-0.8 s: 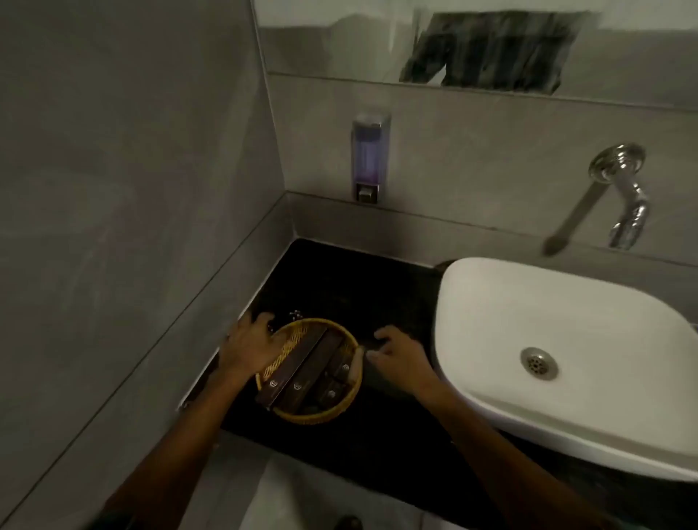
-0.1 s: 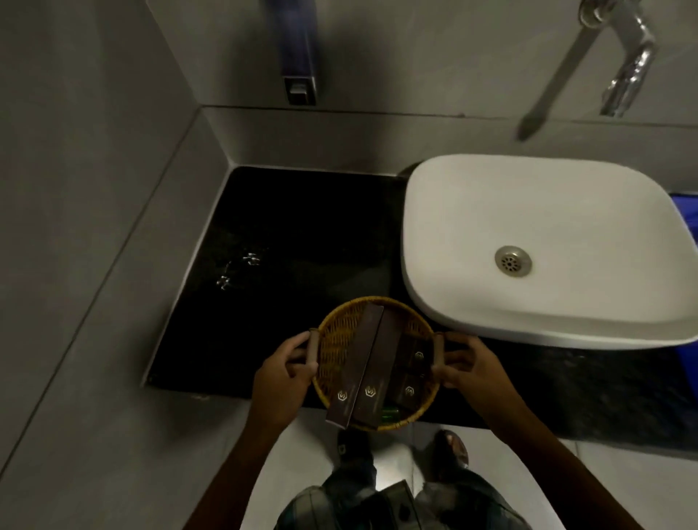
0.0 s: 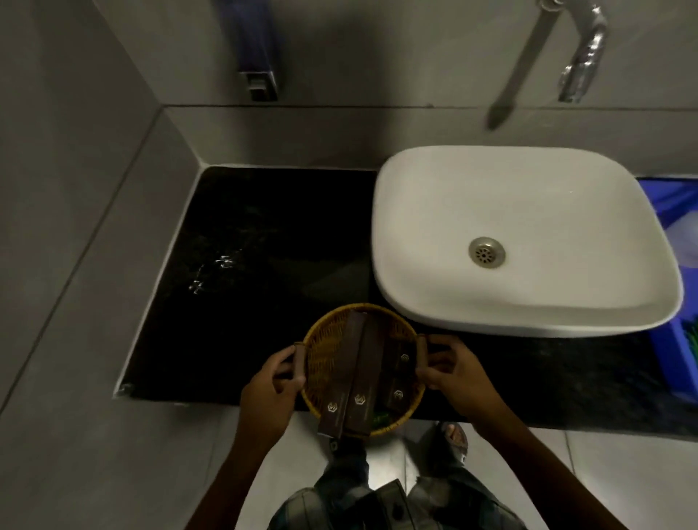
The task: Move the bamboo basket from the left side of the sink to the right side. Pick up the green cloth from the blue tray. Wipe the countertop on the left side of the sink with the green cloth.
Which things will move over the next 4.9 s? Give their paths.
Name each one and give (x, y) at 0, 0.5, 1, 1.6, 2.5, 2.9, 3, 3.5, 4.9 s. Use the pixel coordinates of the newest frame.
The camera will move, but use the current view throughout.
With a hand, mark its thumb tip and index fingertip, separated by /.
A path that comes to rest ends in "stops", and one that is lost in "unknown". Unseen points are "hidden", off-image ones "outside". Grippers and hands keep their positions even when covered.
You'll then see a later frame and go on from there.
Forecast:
folded green cloth: (693, 337) (693, 337) (693, 353) (516, 279) (268, 284) (210, 264) (208, 291) (280, 212) (277, 288)
left hand: (301, 381)/(296, 352) (611, 299)/(620, 283) outside (543, 285)/(499, 234) (179, 338)/(168, 326) (174, 341)/(155, 330) (170, 342)/(156, 331) (169, 340)/(156, 327) (217, 294)/(213, 280)
right hand: (417, 374)/(425, 345) (682, 350)/(686, 355) outside (566, 267)/(565, 265) (237, 295)/(255, 264) (185, 294)/(180, 270) (188, 325)/(179, 305) (248, 230)/(249, 211) (253, 293)/(265, 269)

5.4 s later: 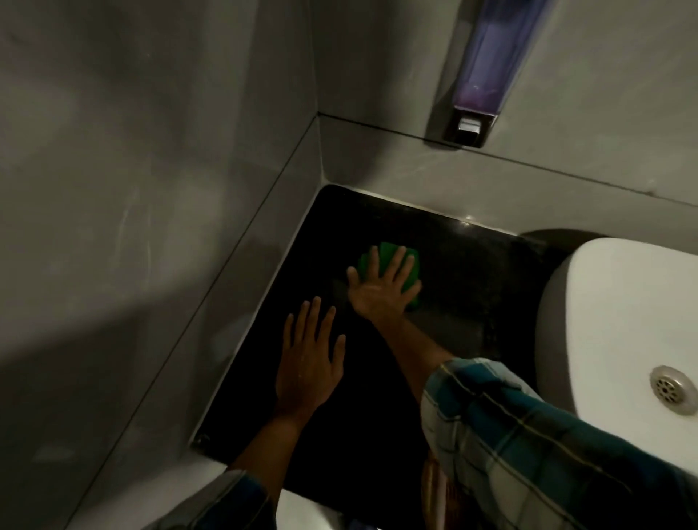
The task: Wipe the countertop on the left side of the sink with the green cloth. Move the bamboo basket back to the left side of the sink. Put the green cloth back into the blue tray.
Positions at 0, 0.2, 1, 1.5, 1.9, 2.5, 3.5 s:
round bamboo basket with brown boxes: (458, 497) (458, 497) (500, 513) (374, 412) (373, 415) (373, 415) hidden
folded green cloth: (389, 271) (383, 275) (400, 294) (400, 294) (396, 279) (511, 278) outside
left hand: (341, 336)/(331, 310) (342, 336)/(331, 310) (441, 481)/(434, 443) (313, 382)/(306, 358) (390, 287)/(347, 262) (510, 276)/(477, 258) outside
right hand: (353, 270)/(375, 251) (357, 260)/(390, 244) outside/(611, 527) (448, 415)/(451, 393) (484, 402)/(499, 367) (652, 410)/(672, 388) outside

